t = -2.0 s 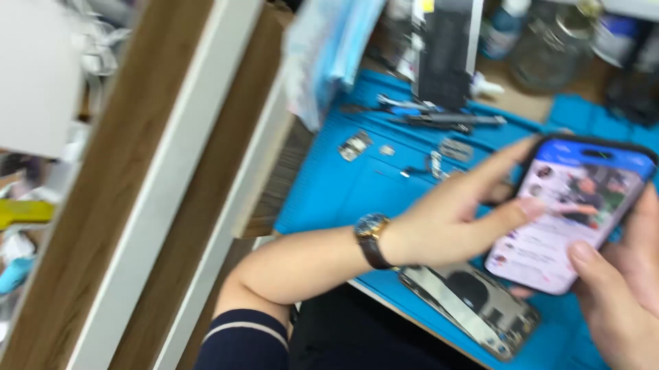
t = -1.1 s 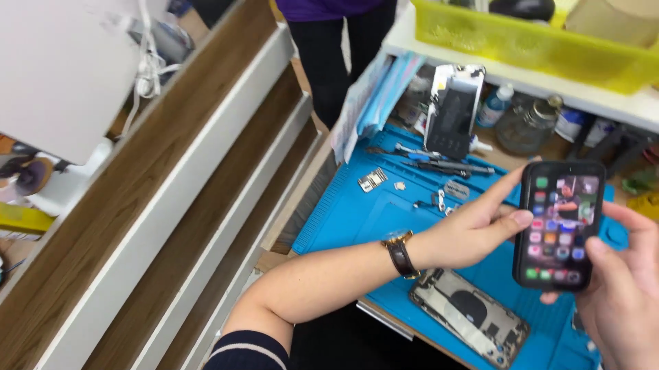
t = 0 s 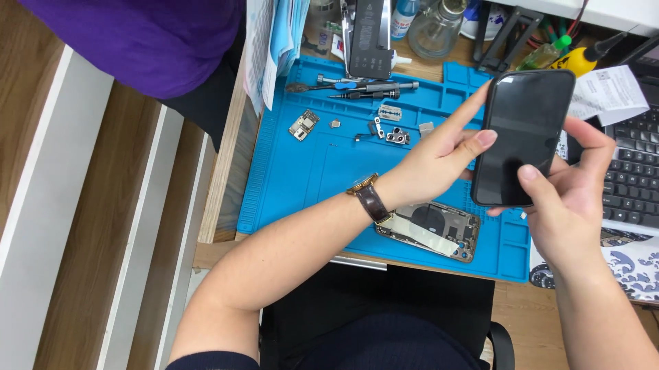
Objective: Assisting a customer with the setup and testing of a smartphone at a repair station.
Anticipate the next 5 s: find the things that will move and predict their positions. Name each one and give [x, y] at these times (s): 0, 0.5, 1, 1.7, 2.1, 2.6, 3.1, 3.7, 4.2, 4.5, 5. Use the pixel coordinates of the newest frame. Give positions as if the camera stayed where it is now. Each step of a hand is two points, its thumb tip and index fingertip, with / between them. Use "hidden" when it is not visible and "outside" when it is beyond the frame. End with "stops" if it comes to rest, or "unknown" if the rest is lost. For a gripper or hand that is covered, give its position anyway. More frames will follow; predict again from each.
smartphone in black case: [523, 139] [538, 112] [540, 101] [538, 103] [540, 103] [550, 103] [549, 75] [524, 30] [527, 30] [543, 10] [543, 10]
left hand: [490, 135]/[492, 81] [490, 111]/[489, 63] [491, 103]/[483, 59] [494, 102]/[489, 61] [492, 105]/[489, 62] [501, 105]/[491, 66] [534, 66]/[512, 25] [503, 22]/outside [498, 41]/outside [513, 126]/[541, 88] [478, 163]/[475, 151]
right hand: [525, 169]/[561, 130] [506, 161]/[535, 103] [526, 140]/[530, 91] [495, 165]/[522, 94] [492, 169]/[528, 88] [509, 161]/[544, 87] [654, 119]/outside [638, 127]/[636, 94] [606, 130]/[607, 95] [590, 143]/[582, 112] outside

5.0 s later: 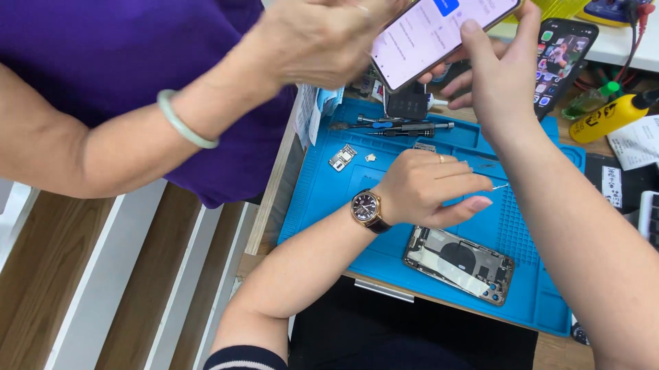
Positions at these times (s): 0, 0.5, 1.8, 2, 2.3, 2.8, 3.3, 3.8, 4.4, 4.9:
smartphone in gold case: [445, 29] [445, 37] [471, 55] [471, 55] [474, 55] [479, 53] [483, 54] [477, 47] [493, 34] [446, 8]
left hand: [487, 202]/[489, 190] [481, 208]/[481, 203] [482, 164]/[493, 176] [484, 163]/[492, 174] [484, 161]/[493, 173] [486, 159]/[493, 171] stops
right hand: [469, 27]/[495, 10] [508, 15]/[504, 10] [562, 42]/[555, 21] [561, 44]/[553, 27] [563, 46]/[555, 29] [557, 47]/[551, 27] [553, 47]/[550, 30] [537, 45]/[539, 27] [544, 42]/[550, 14] [521, 43]/[521, 24]

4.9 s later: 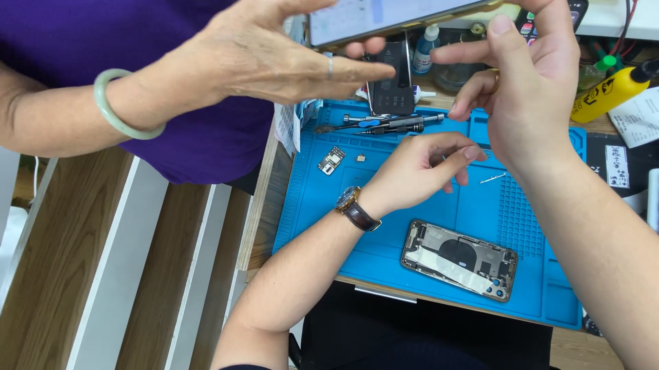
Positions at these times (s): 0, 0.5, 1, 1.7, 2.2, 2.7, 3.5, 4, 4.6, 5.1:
smartphone in black case: [530, 26] [530, 26] [604, 69] [567, 76] [598, 62] [562, 70] [526, 77] stops
left hand: [474, 150]/[485, 160] [488, 136]/[489, 137] [547, 72]/[534, 46] [564, 90]/[542, 45] [588, 92]/[578, 34] unknown
right hand: [495, 25]/[494, 3] [594, 98]/[586, 81] [573, 89]/[581, 74] [580, 117]/[577, 76] outside [651, 143]/[633, 130] [639, 160]/[621, 144] unknown

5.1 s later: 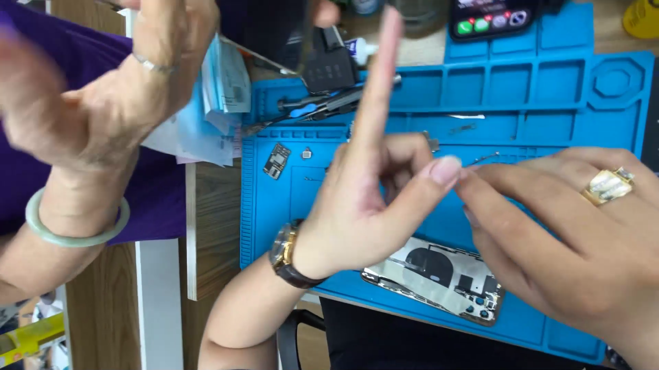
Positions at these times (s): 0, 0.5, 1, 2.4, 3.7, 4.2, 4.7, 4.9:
smartphone in gold case: [268, 27] [268, 27] [268, 27] [268, 27] [268, 27] [250, 19] [212, 1] hidden
left hand: [454, 159]/[384, 30] [492, 66]/outside [472, 82]/outside [377, 104]/[391, 44] [415, 234]/[411, 201] [375, 165]/[393, 149] [167, 133]/[273, 52] outside/[406, 154]
right hand: [471, 200]/[465, 183] [480, 236]/[473, 200] [472, 241]/[460, 202] [468, 221]/[449, 192] unknown

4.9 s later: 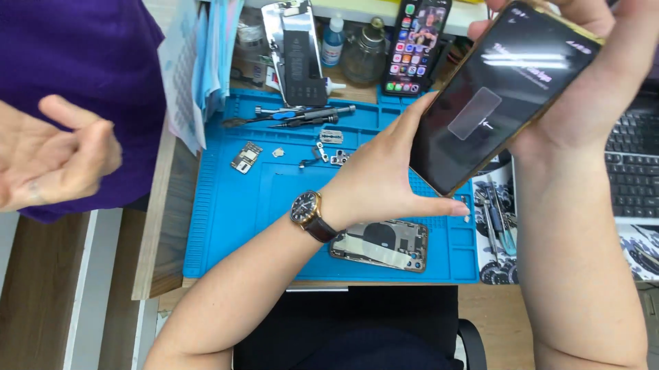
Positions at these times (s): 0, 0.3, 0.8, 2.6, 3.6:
smartphone in gold case: [505, 98] [479, 96] [514, 126] [367, 18] [304, 39]
left hand: [462, 208]/[440, 91] [465, 192]/[403, 69] [436, 151]/[412, 64] [348, 98]/[335, 13] [326, 65]/[299, 2]
right hand: outside [615, 70]/[509, 16] [572, 140]/[481, 103] unknown

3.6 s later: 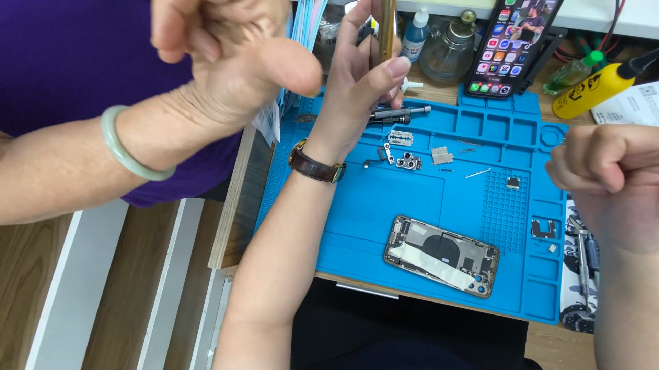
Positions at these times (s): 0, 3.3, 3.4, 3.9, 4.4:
smartphone in gold case: [383, 36] [448, 39] [449, 38] [436, 46] [433, 13]
left hand: [402, 67]/outside [445, 115]/[476, 54] [446, 106]/[474, 51] [434, 88]/[470, 43] [414, 71]/[421, 3]
right hand: outside/[612, 186] [649, 168]/[579, 208] [649, 167]/[579, 208] [646, 169]/[571, 212] [632, 171]/[560, 213]

